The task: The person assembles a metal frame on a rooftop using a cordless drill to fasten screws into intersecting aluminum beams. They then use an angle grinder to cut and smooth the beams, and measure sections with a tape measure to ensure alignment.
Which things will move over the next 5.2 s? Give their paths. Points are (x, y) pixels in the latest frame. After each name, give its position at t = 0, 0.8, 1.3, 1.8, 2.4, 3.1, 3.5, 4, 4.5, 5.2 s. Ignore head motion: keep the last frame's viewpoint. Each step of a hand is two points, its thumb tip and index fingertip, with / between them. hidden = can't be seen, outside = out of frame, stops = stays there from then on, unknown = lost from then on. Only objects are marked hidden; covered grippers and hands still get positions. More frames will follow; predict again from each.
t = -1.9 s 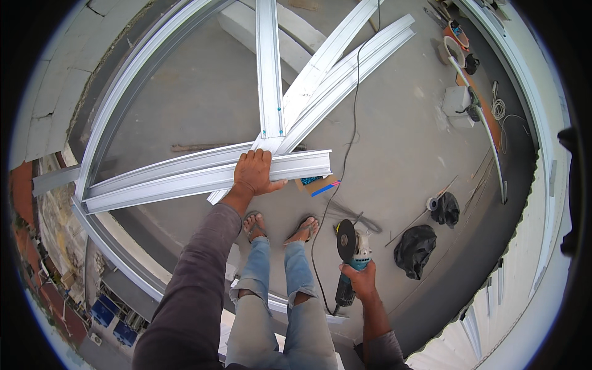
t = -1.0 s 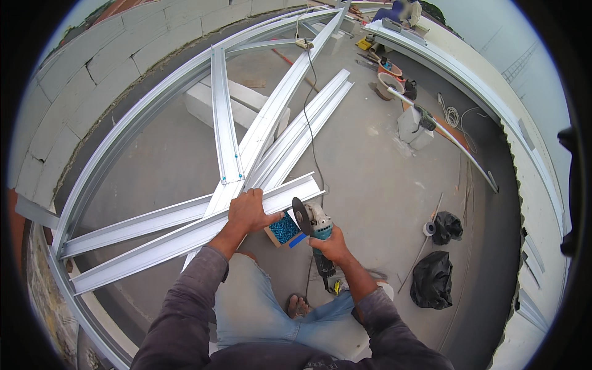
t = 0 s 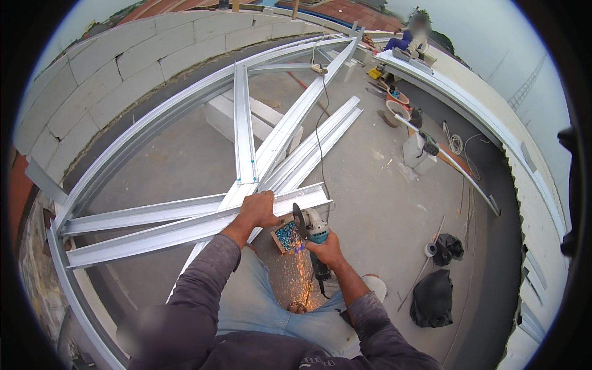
angle grinder: (316, 239) (317, 242) (315, 240) (314, 240) (323, 237) (314, 230) (313, 225) (313, 219) (314, 213) (323, 231)
left hand: (276, 222)/(268, 200) (259, 217)/(260, 194) (259, 216)/(260, 201) (259, 219)/(260, 202) (264, 218)/(260, 195) (261, 216)/(257, 197) (261, 215)/(258, 198) (261, 214)/(259, 197) (263, 214)/(260, 198) (261, 223)/(260, 208)
right hand: (307, 245)/(312, 233) (306, 246)/(312, 234) (304, 243)/(310, 233) (302, 245)/(308, 234) (312, 244)/(317, 231) (305, 233)/(309, 223) (303, 227)/(308, 220) (304, 223)/(307, 217) (303, 217)/(306, 213) (311, 235)/(315, 225)

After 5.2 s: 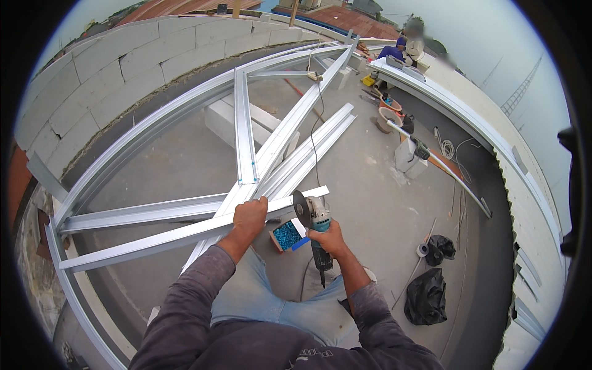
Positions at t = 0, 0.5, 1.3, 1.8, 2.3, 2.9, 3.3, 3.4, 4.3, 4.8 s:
angle grinder: (319, 228) (315, 226) (319, 232) (323, 241) (315, 243) (312, 232) (314, 231) (314, 230) (314, 225) (312, 220)
short metal channel beam: (199, 231) (197, 232) (197, 233) (198, 235) (200, 231) (197, 230) (197, 230) (197, 230) (191, 231) (182, 231)
right hand: (309, 232)/(312, 223) (305, 230)/(310, 223) (311, 236)/(313, 229) (313, 245)/(316, 235) (305, 246)/(309, 237) (302, 236)/(307, 228) (304, 236)/(309, 230) (305, 235)/(308, 230) (304, 229)/(307, 224) (304, 225)/(308, 221)

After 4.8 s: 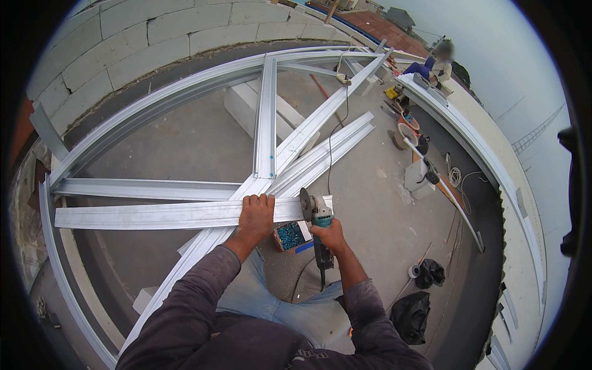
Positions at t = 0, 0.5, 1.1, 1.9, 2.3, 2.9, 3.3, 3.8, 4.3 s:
angle grinder: (321, 226) (338, 241) (363, 246) (369, 249) (366, 251) (356, 263) (353, 266) (354, 263) (357, 259)
short metal channel beam: (185, 215) (179, 210) (178, 211) (149, 187) (144, 187) (150, 187) (153, 181) (148, 184) (135, 185)
left hand: (267, 212)/(268, 202) (266, 215)/(269, 197) (262, 196)/(250, 188) (253, 184)/(240, 180) (240, 191)/(229, 186) (227, 189)/(217, 185) (230, 180)/(220, 176) (232, 187)/(224, 183) (166, 180)/(136, 190)
right hand: (312, 229)/(316, 226) (338, 235)/(339, 232) (365, 237)/(363, 237) (379, 239)/(372, 242) (374, 242)/(365, 244) (362, 254)/(359, 254) (360, 257)/(357, 257) (362, 255)/(358, 256) (367, 248)/(359, 250)

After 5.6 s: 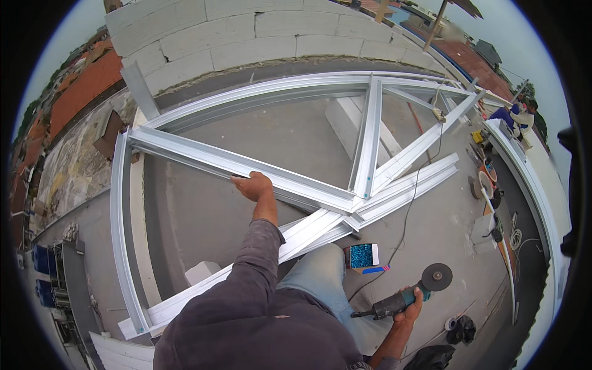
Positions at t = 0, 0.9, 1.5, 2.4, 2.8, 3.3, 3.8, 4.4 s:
angle grinder: (407, 296) (411, 289) (405, 295) (404, 301) (410, 323) (410, 330) (417, 308) (404, 307)
short metal channel beam: (242, 167) (234, 164) (255, 169) stops
left hand: (250, 175)/(231, 179) (252, 172)/(232, 175) (359, 255)/(351, 244) (368, 312)/(376, 290) (327, 211)/(328, 197) (327, 212)/(325, 203) (328, 215)/(326, 201) (311, 241)/(309, 215)
right hand: (418, 288)/(411, 288) (421, 281)/(412, 281) (415, 289)/(410, 287) (417, 294)/(413, 292) (422, 320)/(417, 315) (424, 328)/(416, 322) (432, 302)/(423, 297) (407, 300)/(403, 301)

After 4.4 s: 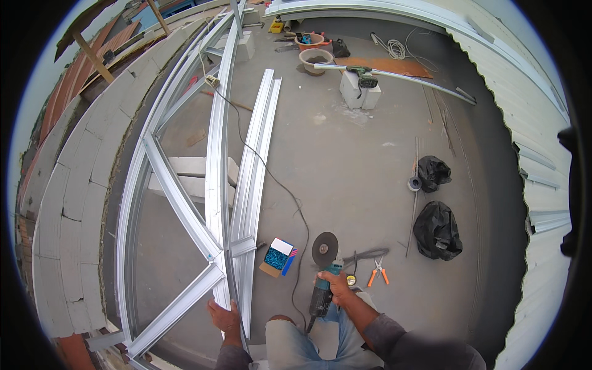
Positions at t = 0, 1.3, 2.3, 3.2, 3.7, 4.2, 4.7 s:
angle grinder: (326, 277) (537, 54) (385, 41) (334, 102) (343, 108) stops
right hand: (321, 274)/(322, 272) (531, 63)/(523, 67) (384, 57)/(386, 67) (342, 121)/(348, 118) (352, 121)/(352, 116) (366, 123)/(367, 119) (403, 120)/(394, 115)

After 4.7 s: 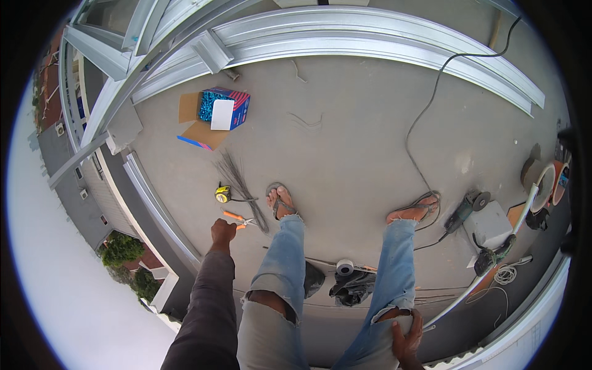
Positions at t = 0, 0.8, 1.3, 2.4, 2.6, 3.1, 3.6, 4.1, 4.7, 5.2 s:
yellow tape measure: (223, 193) (235, 299) hidden hidden hidden hidden hidden hidden hidden hidden
left hand: (235, 225)/(224, 226) (244, 291)/(250, 286) unknown
right hand: (396, 327)/(414, 311) (398, 309)/(421, 291) unknown

